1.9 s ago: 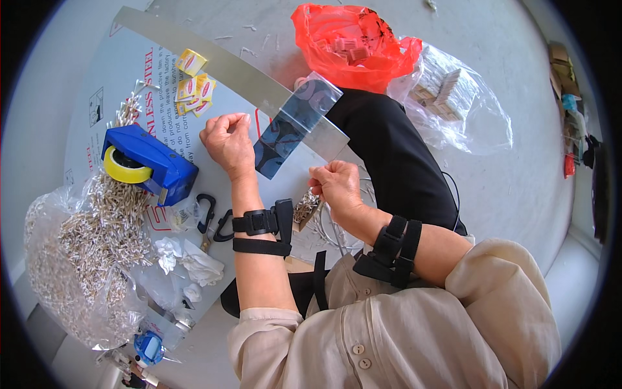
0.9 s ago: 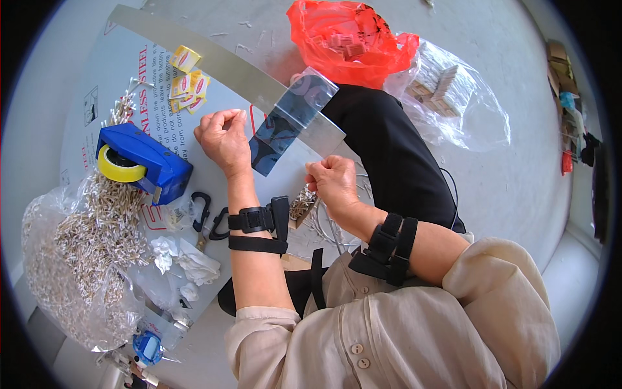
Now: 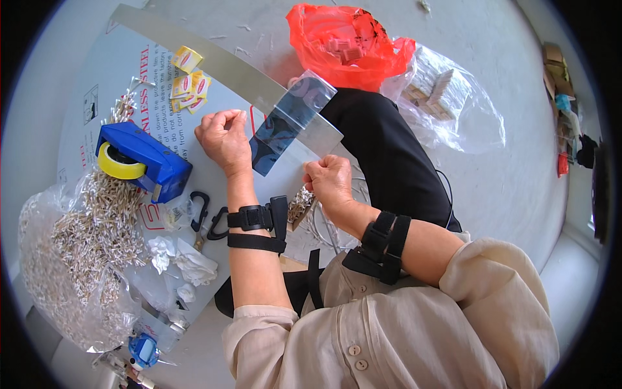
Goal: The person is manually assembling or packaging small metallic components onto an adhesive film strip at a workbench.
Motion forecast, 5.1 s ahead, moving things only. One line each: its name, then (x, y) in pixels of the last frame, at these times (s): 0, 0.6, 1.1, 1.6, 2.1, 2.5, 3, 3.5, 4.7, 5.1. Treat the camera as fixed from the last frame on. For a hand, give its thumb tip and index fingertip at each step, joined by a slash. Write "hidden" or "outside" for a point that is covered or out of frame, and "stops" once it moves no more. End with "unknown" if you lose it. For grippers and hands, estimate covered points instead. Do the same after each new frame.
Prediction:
right hand: (306, 164)/(309, 173) (308, 165)/(310, 175) (309, 166)/(311, 176) (310, 165)/(312, 175) (308, 165)/(309, 174) (307, 164)/(309, 172) (308, 164)/(309, 172) (306, 165)/(310, 172) (336, 162)/(337, 167) (332, 147)/(338, 164)

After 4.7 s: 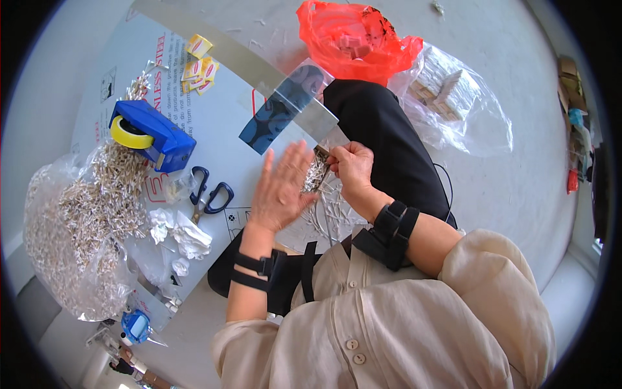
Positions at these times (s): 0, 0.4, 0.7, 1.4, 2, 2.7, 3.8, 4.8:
strip of clear adhesive tape: hidden hidden hidden (164, 151) (177, 189) (198, 189) stops
left hand: (322, 199)/(316, 155) (327, 223)/(330, 195) (194, 195)/(185, 187) (174, 161)/(164, 159) (176, 161)/(163, 159) (163, 167)/(176, 161) (159, 158)/(171, 165) (169, 157)/(170, 161)
right hand: (332, 148)/(333, 153) (327, 132)/(332, 149) (242, 148)/(247, 158) (161, 145)/(171, 141) (200, 204)/(207, 205) (228, 211)/(236, 216) (225, 215)/(233, 222) (229, 209)/(237, 217)

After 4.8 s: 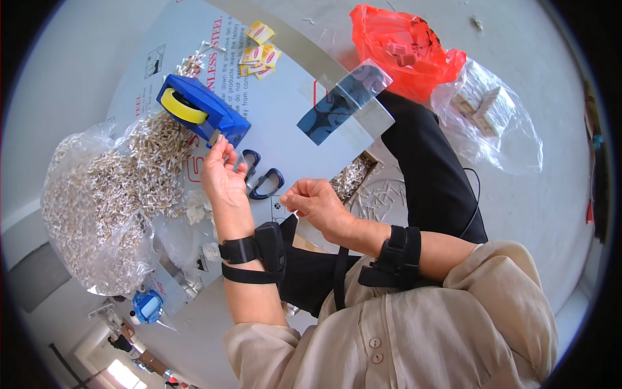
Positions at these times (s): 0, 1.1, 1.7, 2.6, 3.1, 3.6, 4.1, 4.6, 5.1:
strip of clear adhesive tape: (249, 172) (252, 173) (251, 175) (257, 173) (298, 154) (310, 133) (321, 136) (322, 134) (318, 129)
left hand: (220, 136)/(220, 142) (215, 137)/(218, 142) (217, 139)/(216, 142) (226, 139)/(225, 144) (262, 121)/(259, 122) (275, 98)/(274, 98) (285, 102)/(283, 103) (290, 101)/(286, 100) (288, 95)/(285, 91)
right hand: (280, 196)/(287, 204) (288, 200)/(290, 197) (284, 202)/(289, 204) (292, 203)/(295, 206) (332, 181)/(334, 182) (345, 160)/(348, 164) (355, 165)/(358, 169) (353, 160)/(354, 164) (349, 159)/(352, 161)

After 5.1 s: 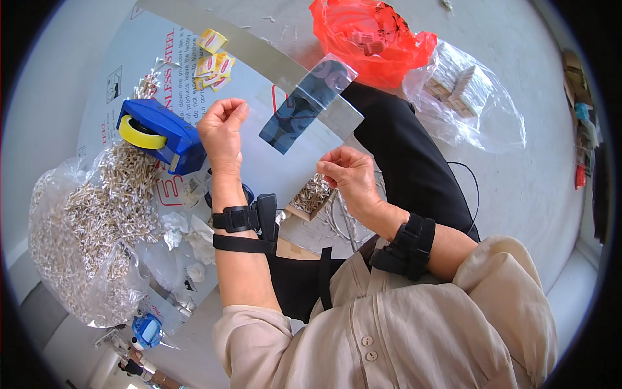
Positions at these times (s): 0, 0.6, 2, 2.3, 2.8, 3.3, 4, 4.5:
strip of clear adhesive tape: (282, 136) (285, 132) (289, 124) stops
left hand: (247, 104)/(243, 100) (252, 101)/(247, 100) (259, 94)/(253, 95) stops
right hand: (319, 163)/(322, 166) (318, 161)/(324, 164) (323, 151)/(337, 153) stops

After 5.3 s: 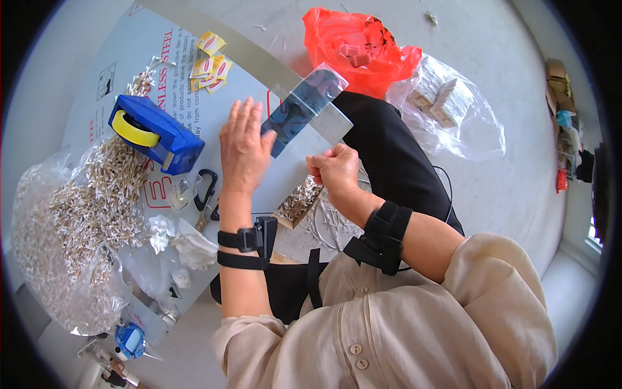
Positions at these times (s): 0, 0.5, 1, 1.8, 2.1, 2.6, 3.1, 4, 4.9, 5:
left hand: (264, 131)/(253, 106) (293, 156)/(266, 114) unknown

